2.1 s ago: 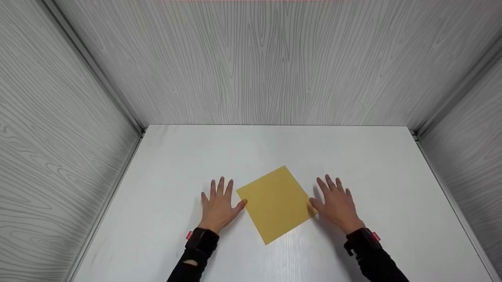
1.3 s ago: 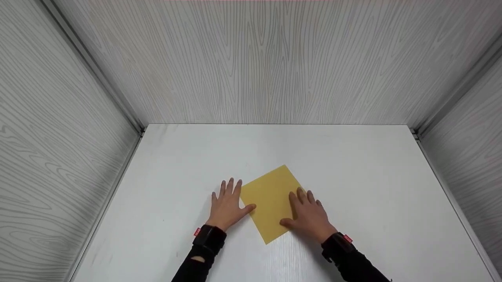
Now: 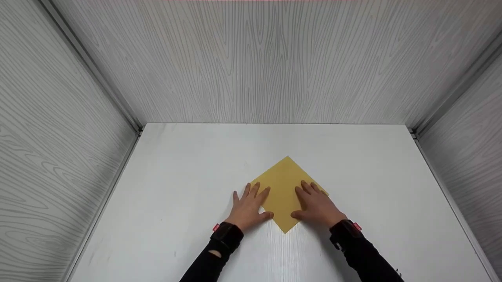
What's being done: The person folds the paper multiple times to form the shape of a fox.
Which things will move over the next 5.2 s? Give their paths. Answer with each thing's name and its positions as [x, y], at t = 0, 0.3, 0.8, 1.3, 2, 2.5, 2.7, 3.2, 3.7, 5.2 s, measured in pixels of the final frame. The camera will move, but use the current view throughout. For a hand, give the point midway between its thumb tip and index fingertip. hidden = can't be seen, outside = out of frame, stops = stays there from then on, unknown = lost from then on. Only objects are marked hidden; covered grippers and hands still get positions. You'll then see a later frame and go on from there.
right hand: [292, 197] [292, 197] [294, 198] [294, 175] [281, 160] [283, 157] [286, 155] [283, 170] [285, 184] [288, 203]

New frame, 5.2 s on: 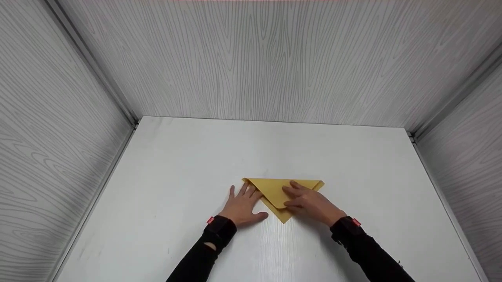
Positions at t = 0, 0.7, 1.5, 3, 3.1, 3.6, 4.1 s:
right hand: [284, 203] [282, 204] [277, 195] [277, 202] unknown

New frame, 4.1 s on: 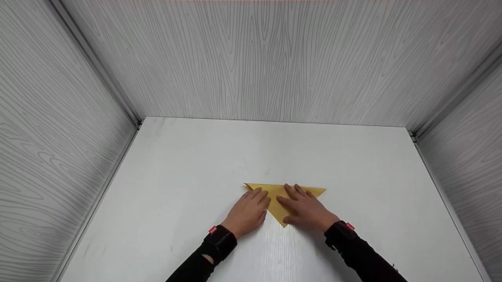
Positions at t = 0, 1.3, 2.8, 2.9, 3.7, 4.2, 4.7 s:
right hand: [278, 205] [278, 205] [268, 183] [267, 182] [269, 182] [286, 183] [309, 185]

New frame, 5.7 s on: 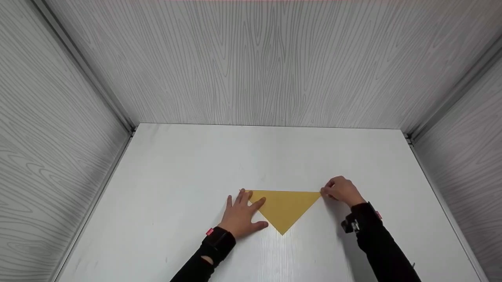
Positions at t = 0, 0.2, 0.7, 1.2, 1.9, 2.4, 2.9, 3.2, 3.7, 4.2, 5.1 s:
left hand: [262, 207] [263, 209] [262, 210] [266, 202] [273, 202] [256, 201] [235, 200] [234, 199] [260, 201] [263, 204] [265, 204]
right hand: [322, 189] [309, 185] [288, 195] [287, 197] [288, 196] [288, 195] [287, 196] [288, 196] [288, 196] [283, 196] [275, 197]

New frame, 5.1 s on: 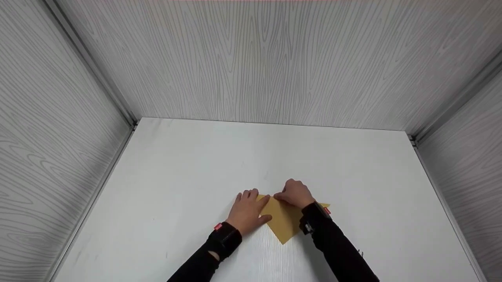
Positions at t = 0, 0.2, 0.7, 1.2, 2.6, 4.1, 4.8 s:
yellow origami paper: [284, 214] [284, 214] [285, 214] [286, 214] [285, 213] [288, 190] [286, 192]
left hand: [267, 203] [267, 203] [267, 203] [267, 203] [265, 202] [280, 177] [276, 179]
right hand: [277, 196] [278, 196] [301, 198] [323, 203] [292, 197] [283, 179] [285, 181]

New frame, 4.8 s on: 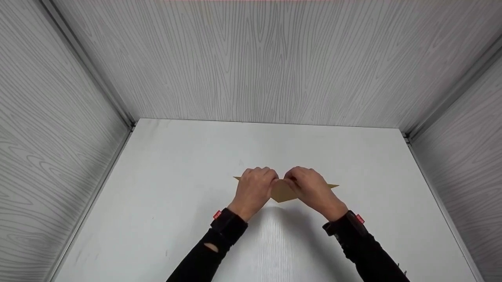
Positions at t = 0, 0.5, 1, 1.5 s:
right hand: [282, 178] [287, 179] [295, 179] [308, 180]

